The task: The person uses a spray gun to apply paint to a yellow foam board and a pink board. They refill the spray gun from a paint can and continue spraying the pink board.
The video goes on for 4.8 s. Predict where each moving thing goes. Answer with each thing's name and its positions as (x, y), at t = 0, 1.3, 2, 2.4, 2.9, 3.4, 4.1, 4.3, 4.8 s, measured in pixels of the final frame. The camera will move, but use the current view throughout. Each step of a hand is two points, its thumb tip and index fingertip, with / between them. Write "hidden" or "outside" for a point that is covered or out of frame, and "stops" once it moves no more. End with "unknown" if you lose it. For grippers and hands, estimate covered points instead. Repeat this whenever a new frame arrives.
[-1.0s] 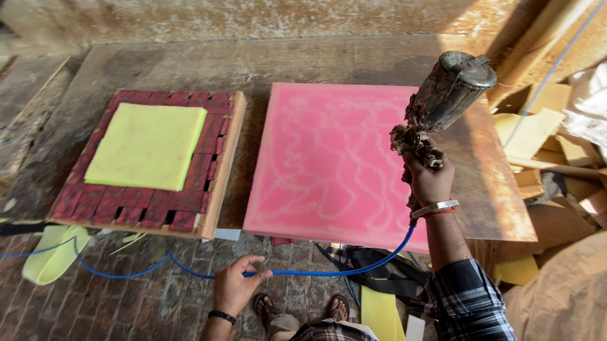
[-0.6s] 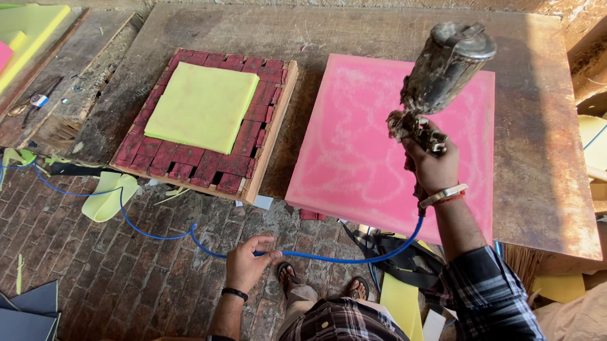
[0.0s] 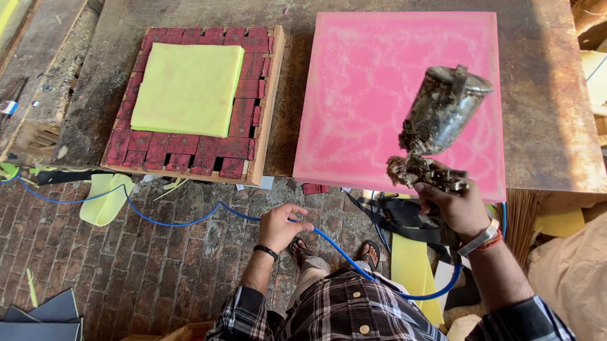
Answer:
metal spray gun: (431, 136) (532, 109) (296, 117) (291, 68) (224, 9) (146, 54) (14, 102) outside outside
blue air hose: (285, 222) (301, 225) (221, 244) (214, 229) (186, 210) (157, 216) (59, 214) (40, 209) outside
left hand: (317, 225)/(307, 209) (305, 223)/(293, 212) (193, 243)/(183, 233) (179, 228)/(171, 220) (144, 199)/(138, 194) (106, 205)/(99, 200) outside outside outside
right hand: (419, 183)/(418, 164) (485, 151)/(494, 134) (287, 169)/(297, 147) (277, 120)/(286, 99) (219, 57)/(221, 45) (156, 95)/(161, 80) (20, 121)/(15, 104) outside outside

